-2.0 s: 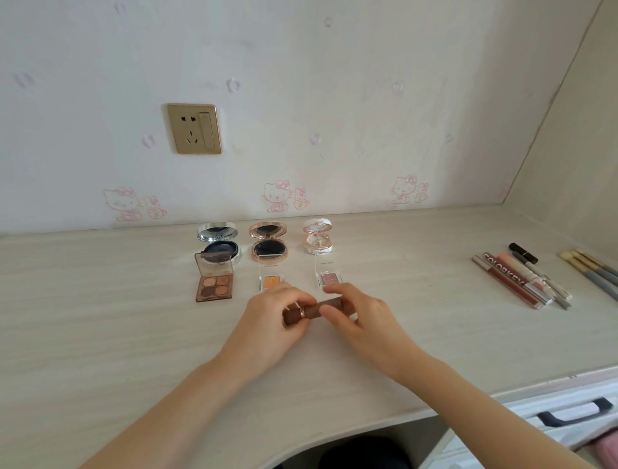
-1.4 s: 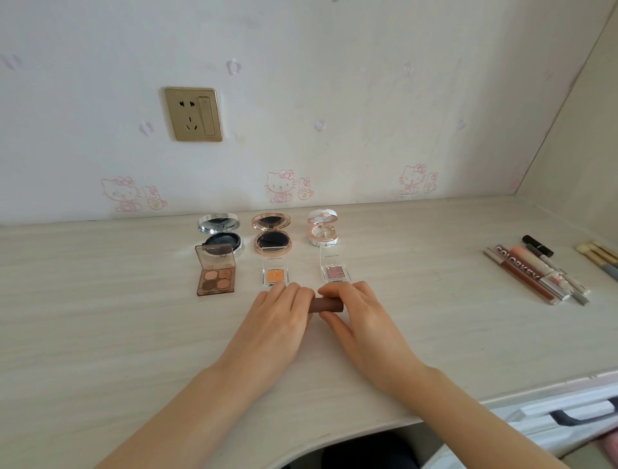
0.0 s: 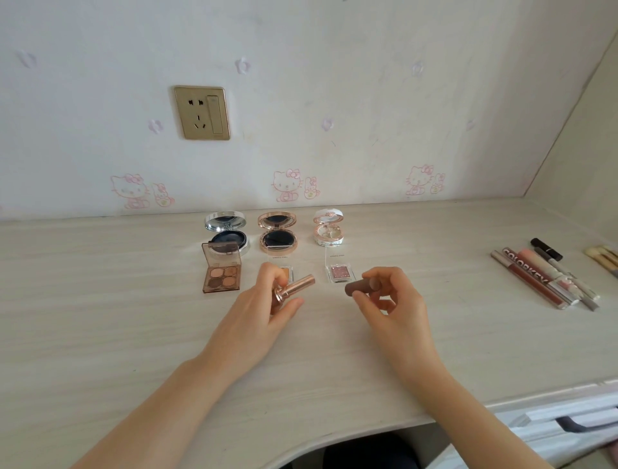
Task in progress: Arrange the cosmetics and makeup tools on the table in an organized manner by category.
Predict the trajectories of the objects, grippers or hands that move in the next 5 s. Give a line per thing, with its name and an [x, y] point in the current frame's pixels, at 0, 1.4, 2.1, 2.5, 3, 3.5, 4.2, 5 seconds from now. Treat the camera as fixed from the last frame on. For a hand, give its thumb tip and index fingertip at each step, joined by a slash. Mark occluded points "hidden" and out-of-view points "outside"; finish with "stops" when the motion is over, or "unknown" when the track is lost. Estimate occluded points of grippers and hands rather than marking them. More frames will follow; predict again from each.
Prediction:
brown and rose-gold lipstick: [293, 289] [374, 222] [364, 223] stops
brown lipstick cap: [360, 287] [400, 227] [379, 225] stops
left hand: [303, 299]/[285, 290] [377, 224]/[374, 221] [366, 226]/[361, 220] [365, 225]/[361, 221] [368, 215]/[364, 208] [386, 218]/[387, 210] [507, 269]/[510, 256] [518, 251]/[519, 243]
right hand: [356, 294]/[364, 280] [398, 233]/[399, 221] [379, 234]/[378, 218] [378, 233]/[377, 219] [405, 235]/[406, 220] [484, 271]/[479, 257] [587, 286]/[579, 280] [581, 264]/[570, 267]

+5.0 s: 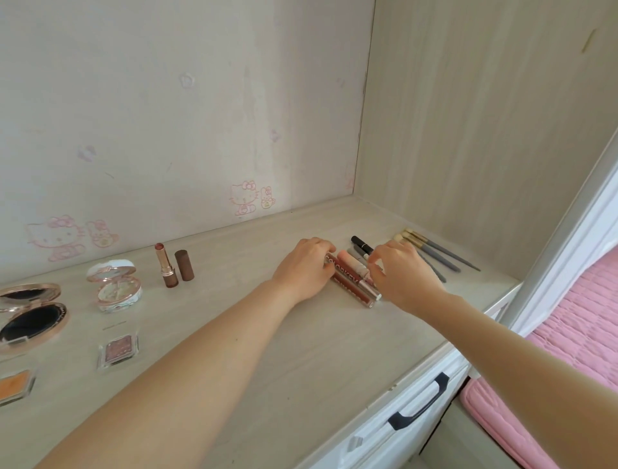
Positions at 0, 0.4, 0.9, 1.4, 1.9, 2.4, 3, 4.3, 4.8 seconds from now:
small black lipstick: [368, 250] [367, 249] [365, 246] [366, 241] [339, 250] [257, 314] [102, 411] [56, 436] [14, 412]
black lipstick cap: [357, 242] [358, 242] [361, 240] [357, 232] [326, 236] [247, 288] [127, 399] [52, 442] [61, 421]
left hand: [330, 258]/[334, 247] [345, 239]/[343, 229] [356, 239]/[354, 230] [352, 227]/[355, 220] [335, 244]/[332, 244] [258, 304]/[260, 297] [128, 410]/[126, 390] [66, 434]/[56, 435] [20, 418]/[29, 420]
right hand: [376, 258]/[373, 262] [372, 246]/[377, 252] [365, 247]/[374, 240] [368, 244]/[369, 239] [343, 255]/[345, 253] [261, 324]/[263, 319] [140, 394]/[138, 383] [72, 429]/[71, 414] [104, 413]/[86, 394]

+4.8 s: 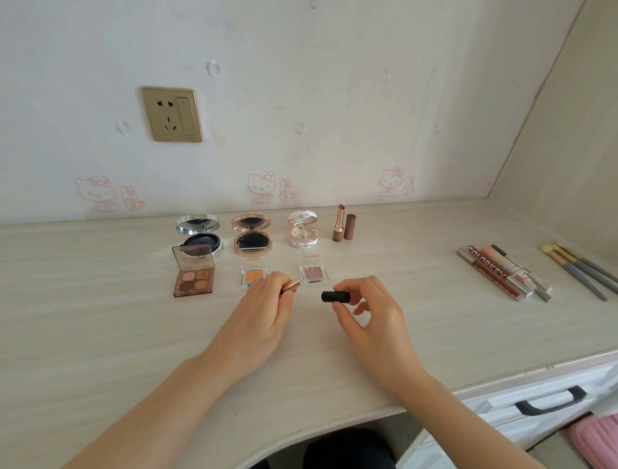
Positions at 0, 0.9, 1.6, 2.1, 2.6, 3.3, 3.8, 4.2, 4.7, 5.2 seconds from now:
small black lipstick: [289, 287] [322, 289] [348, 240] [344, 244] [343, 240] stops
black lipstick cap: [335, 297] [365, 292] [375, 246] [357, 243] stops
left hand: [293, 292]/[293, 295] [322, 300]/[326, 298] [349, 233]/[351, 238] [344, 249]/[349, 241] [342, 247]/[346, 239] [334, 233]/[339, 226] [392, 256]/[396, 245] [456, 276]/[456, 264] [473, 257]/[470, 247] [462, 255]/[462, 243]
right hand: [335, 306]/[333, 289] [361, 298]/[362, 285] [375, 247]/[373, 243] [357, 247]/[357, 241] [355, 245]/[354, 239] [386, 245]/[381, 237] [456, 280]/[448, 268] [541, 293]/[531, 286] [539, 276]/[534, 270] [511, 280]/[513, 274]

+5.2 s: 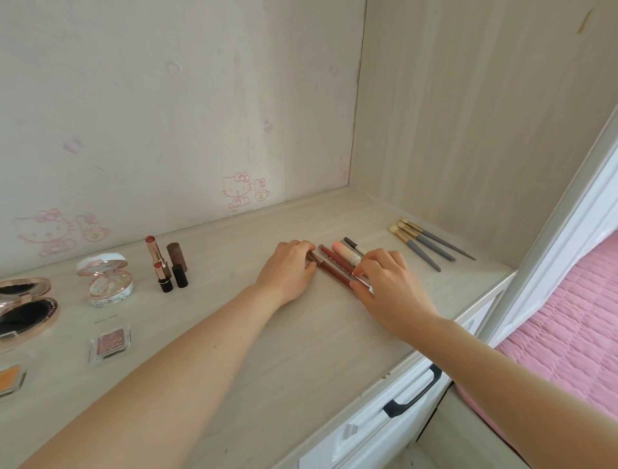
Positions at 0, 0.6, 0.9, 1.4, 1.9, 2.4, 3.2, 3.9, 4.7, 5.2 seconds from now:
pink lip gloss with white decorative cap: [351, 255] [351, 255] [354, 259] [346, 236] [256, 285] [100, 397] [16, 434] [13, 430] [10, 428] [19, 423]
left hand: [311, 259]/[312, 245] [312, 259]/[314, 246] [323, 258]/[334, 236] [325, 244]/[330, 218] [252, 308]/[232, 297] [94, 430]/[67, 428] outside/[2, 454] outside outside outside/[2, 439]
right hand: [353, 278]/[356, 269] [347, 276]/[353, 268] [366, 261]/[370, 261] [364, 232]/[362, 236] [265, 266]/[269, 270] [117, 375]/[127, 376] [31, 436]/[25, 413] [13, 385]/[49, 405] [31, 425]/[3, 407] [36, 410]/[43, 370]

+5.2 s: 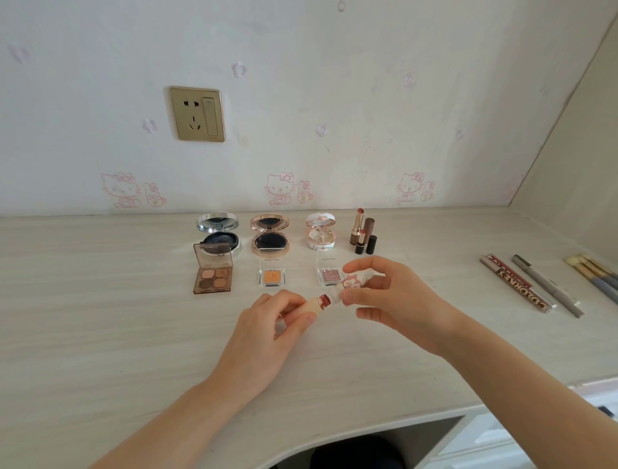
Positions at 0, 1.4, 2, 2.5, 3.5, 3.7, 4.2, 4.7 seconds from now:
pink lip gloss with white decorative cap: [325, 302] [386, 292] [370, 288] stops
left hand: [313, 316]/[314, 308] [405, 335]/[394, 306] [393, 316]/[386, 291] [391, 315]/[387, 297] [464, 302]/[466, 293] [482, 299]/[484, 284] [488, 269]/[483, 239] [484, 267]/[485, 256]
right hand: [340, 297]/[339, 276] [379, 266]/[379, 264] [358, 264]/[364, 265] [363, 265]/[365, 265] [518, 319]/[504, 312] [551, 315]/[536, 307] [541, 297]/[541, 292] [538, 298]/[541, 288]

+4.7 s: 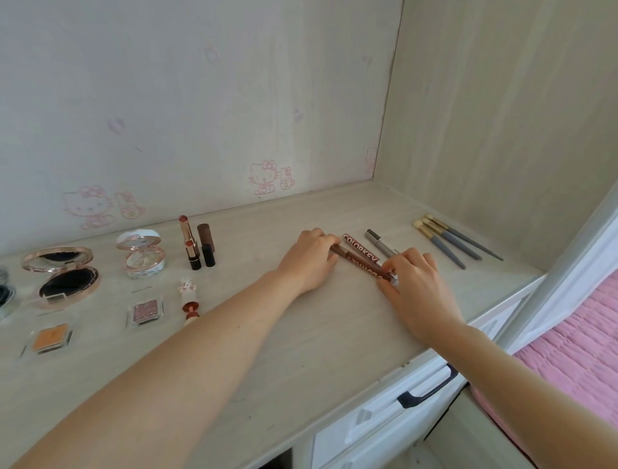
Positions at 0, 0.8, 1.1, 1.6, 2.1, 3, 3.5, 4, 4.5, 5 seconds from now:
brown Colorkey lip gloss with beige cap: [360, 263] [338, 269] [295, 285] [161, 315] [93, 327] [61, 399] [53, 402] [40, 395] [44, 398] [45, 399]
left hand: [333, 251]/[337, 238] [304, 253]/[313, 255] [254, 264]/[264, 264] [129, 286]/[141, 275] [97, 331]/[103, 311] [57, 415]/[41, 406] [52, 416]/[44, 404] [39, 407]/[32, 396] [42, 411]/[38, 398] [45, 411]/[40, 397]
right hand: [377, 274]/[381, 262] [370, 278]/[367, 271] [332, 307]/[331, 294] [191, 364]/[204, 354] [93, 399]/[127, 378] [87, 388]/[101, 377] [90, 385]/[91, 378] [92, 369]/[84, 389] [99, 370]/[93, 386] [97, 376]/[98, 383]

